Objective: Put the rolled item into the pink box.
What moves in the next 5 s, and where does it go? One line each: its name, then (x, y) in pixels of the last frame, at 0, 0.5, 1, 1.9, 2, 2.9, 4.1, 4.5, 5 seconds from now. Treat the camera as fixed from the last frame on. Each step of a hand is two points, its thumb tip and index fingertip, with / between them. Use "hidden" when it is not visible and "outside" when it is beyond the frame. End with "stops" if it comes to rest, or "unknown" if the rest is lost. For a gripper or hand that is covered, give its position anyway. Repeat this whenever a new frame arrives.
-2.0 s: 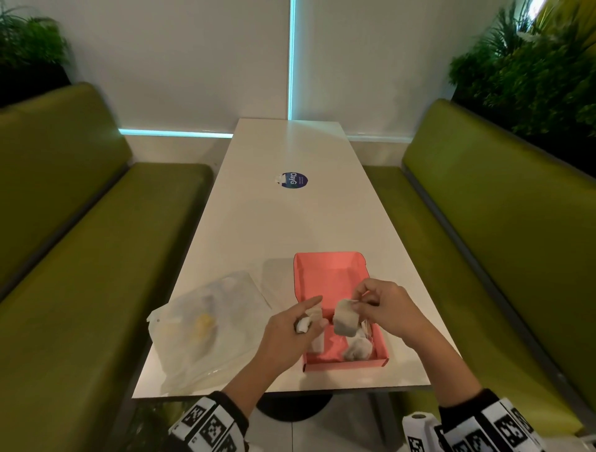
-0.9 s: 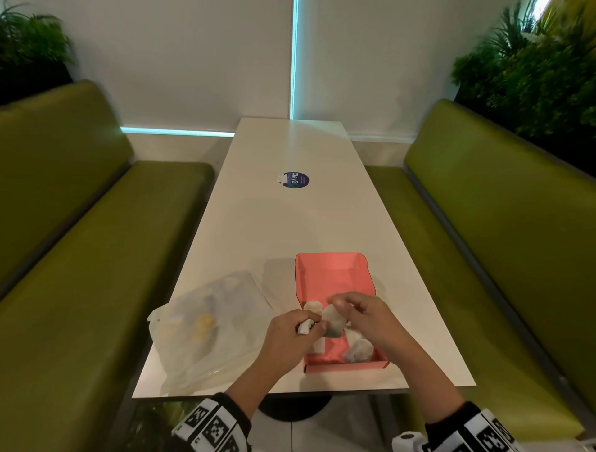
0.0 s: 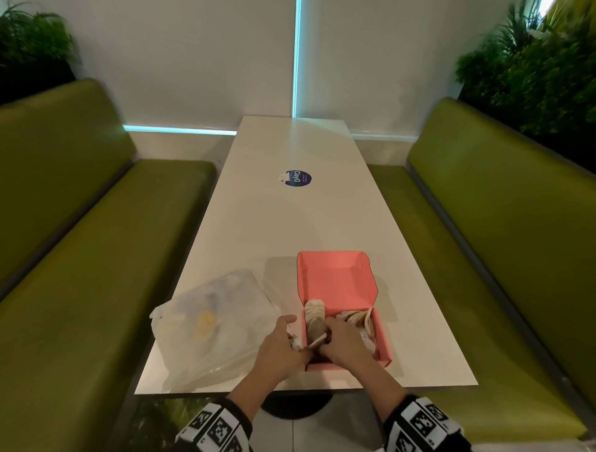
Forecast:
white rolled tea bag: (362, 349) (362, 349) (362, 349) (359, 352) (359, 351) (338, 311) (337, 329) (332, 323) (328, 323)
crumpled white paper: (295, 343) (295, 343) (296, 341) (297, 340) (296, 340) (306, 321) (315, 323) (304, 317) (303, 318)
left hand: (316, 349)/(295, 313) (312, 351)/(294, 315) (312, 351)/(302, 321) (313, 349)/(299, 321) (313, 348)/(300, 321) (325, 314)/(334, 321) (343, 320)/(343, 313) (328, 312)/(329, 318) (325, 313)/(328, 317)
right hand: (320, 342)/(321, 334) (325, 328)/(328, 323) (318, 338)/(312, 346) (344, 353)/(356, 340) (345, 351)/(357, 341) (344, 306)/(344, 302) (335, 316)/(337, 318) (348, 309)/(344, 308) (350, 317)/(350, 312)

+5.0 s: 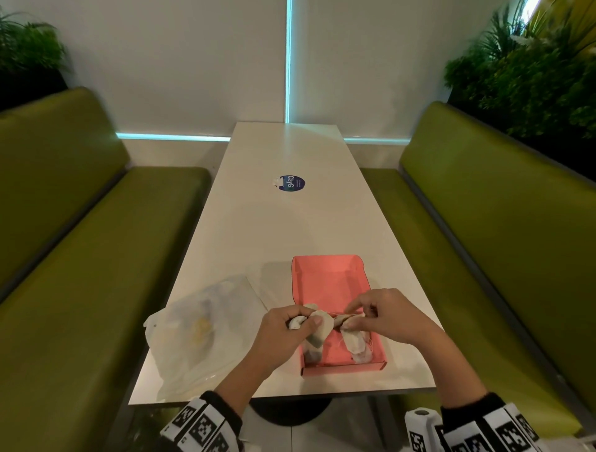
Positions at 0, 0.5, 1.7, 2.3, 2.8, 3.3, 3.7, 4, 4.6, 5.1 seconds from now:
white rolled tea bag: (320, 327) (315, 314) (321, 320) (321, 317) (314, 311) (314, 308) (321, 320) (323, 328) (321, 318) (323, 332)
crumpled white paper: (297, 322) (294, 317) (297, 321) (295, 317) (289, 314) (287, 308) (293, 314) (296, 317) (293, 311) (296, 317)
left hand: (319, 317)/(322, 321) (312, 304)/(311, 313) (318, 309)/(323, 307) (314, 309)/(321, 305) (307, 300)/(310, 303) (302, 291)/(307, 303) (316, 302)/(321, 312) (318, 306)/(323, 318) (315, 299)/(321, 310) (320, 309)/(325, 319)
right hand: (344, 321)/(344, 315) (331, 324)/(331, 331) (319, 331)/(311, 338) (320, 329)/(315, 338) (338, 316)/(332, 331) (325, 334)/(322, 350) (327, 341)/(323, 351) (334, 330)/(329, 336) (319, 357)/(315, 365) (332, 331)/(324, 338)

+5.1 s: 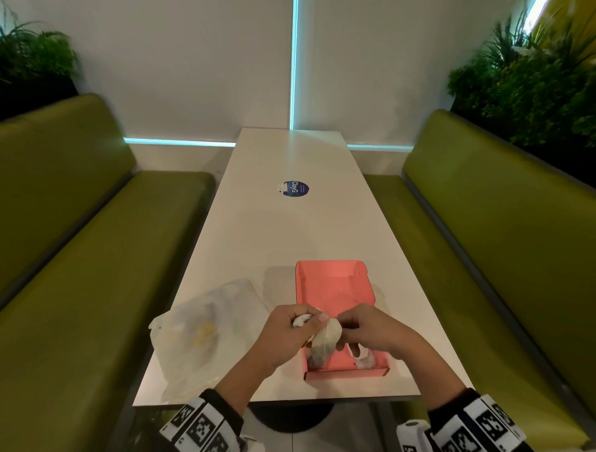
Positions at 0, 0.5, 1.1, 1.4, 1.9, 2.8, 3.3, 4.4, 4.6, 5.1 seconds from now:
white rolled tea bag: (327, 336) (325, 340) (326, 347) (322, 356) (317, 351) (316, 357) stops
white rolled tea bag: hidden hidden hidden hidden hidden (365, 330) (362, 328) (329, 306) (324, 304) (314, 303)
crumpled white paper: (301, 321) (304, 324) (286, 334) (294, 351) (294, 354) (296, 357) (291, 347) (303, 310) (297, 304) (289, 302)
left hand: (324, 313)/(329, 324) (329, 320)/(324, 324) (304, 328)/(299, 324) (313, 362)/(300, 336) (313, 363)/(297, 338) (312, 363)/(300, 338) (308, 350)/(300, 347) (329, 302)/(330, 302) (319, 295)/(322, 297) (307, 289)/(310, 290)
right hand: (336, 336)/(328, 342) (328, 310)/(332, 328) (333, 338)/(332, 338) (324, 346)/(326, 347) (321, 336)/(322, 329) (311, 357)/(309, 365) (362, 326)/(371, 324) (329, 313)/(330, 296) (322, 335)/(312, 320) (316, 340)/(312, 356)

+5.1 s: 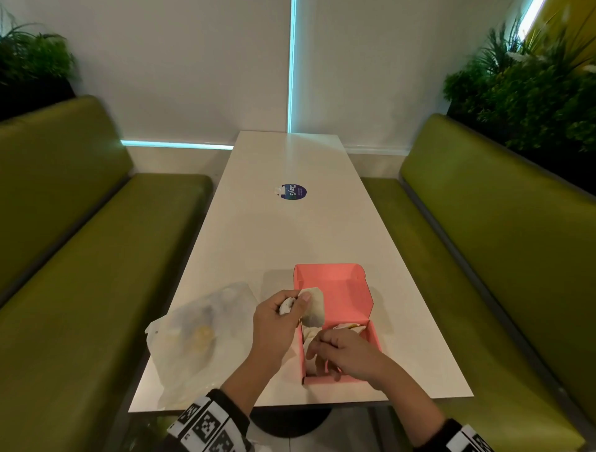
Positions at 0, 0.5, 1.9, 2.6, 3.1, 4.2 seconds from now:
white rolled tea bag: (312, 307) (318, 315) (326, 336) (324, 338) (324, 334) (329, 366)
crumpled white paper: (287, 306) (294, 318) (300, 326) (300, 331) (300, 336) (306, 352)
left hand: (305, 293)/(308, 294) (314, 307)/(316, 309) (321, 319)/(326, 326) (328, 336)/(325, 324) (324, 337)/(323, 338) (308, 356)/(300, 324)
right hand: (314, 344)/(310, 360) (324, 321)/(316, 333) (331, 327)/(329, 320) (324, 332)/(329, 331) (319, 335)/(321, 325) (325, 362)/(337, 366)

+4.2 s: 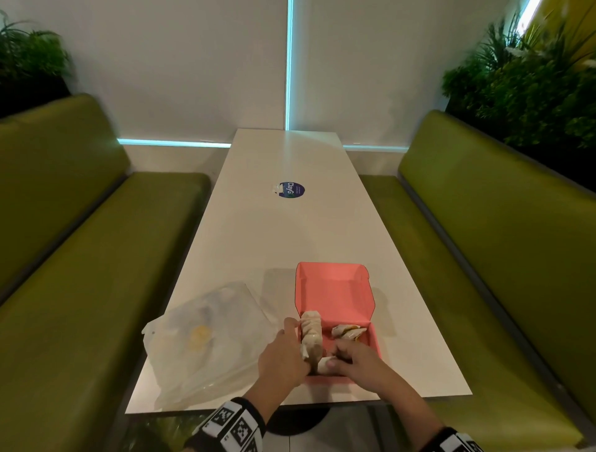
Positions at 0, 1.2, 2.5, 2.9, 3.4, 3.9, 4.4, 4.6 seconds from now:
white rolled tea bag: (327, 365) (320, 367) (316, 360) (315, 358) (315, 368) stops
white rolled tea bag: hidden hidden hidden hidden (354, 334) (356, 336) (371, 323) (361, 341)
crumpled white paper: (304, 351) (299, 352) (294, 360) (294, 360) (288, 349) (298, 357) (297, 341) (302, 338)
left hand: (306, 356)/(298, 324) (304, 353)/(292, 334) (317, 360)/(301, 336) (319, 358)/(305, 336) (312, 348)/(300, 342) (314, 372)/(310, 351) (311, 347)/(317, 336) (323, 341)/(325, 326)
right hand: (323, 362)/(335, 366) (314, 380)/(310, 374) (306, 364)/(327, 337) (312, 360)/(324, 338) (371, 327)/(369, 320) (358, 350)/(357, 343) (380, 308)/(377, 312) (369, 320)/(365, 327)

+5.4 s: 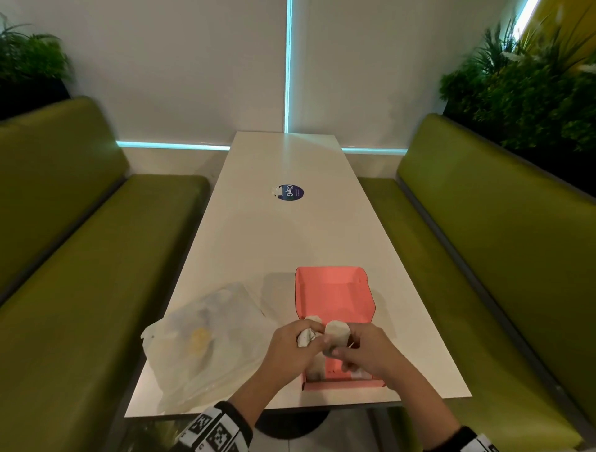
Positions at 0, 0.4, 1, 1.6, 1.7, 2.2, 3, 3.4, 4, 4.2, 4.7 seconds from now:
white rolled tea bag: (337, 335) (336, 338) (334, 351) (329, 351) (328, 351) (319, 326) (326, 349) (325, 353) (336, 338) (331, 337) (332, 327)
crumpled white paper: (306, 337) (307, 338) (309, 342) (309, 342) (311, 342) (299, 325) (304, 335) (306, 338) (296, 354) stops
left hand: (327, 335)/(328, 330) (330, 339)/(328, 329) (332, 342)/(328, 344) (334, 341)/(330, 334) (336, 340)/(328, 336) (317, 313)/(318, 322) (326, 330)/(324, 337) (325, 331)/(324, 341) (310, 356)/(301, 330) stops
right hand: (330, 354)/(326, 342) (324, 354)/(324, 342) (332, 339)/(325, 336) (341, 341)/(340, 342) (339, 338)/(340, 340) (324, 358)/(321, 370) (332, 335)/(329, 342) (326, 338)/(325, 337) (345, 325)/(336, 326) (337, 324)/(333, 324) (342, 319)/(337, 316)

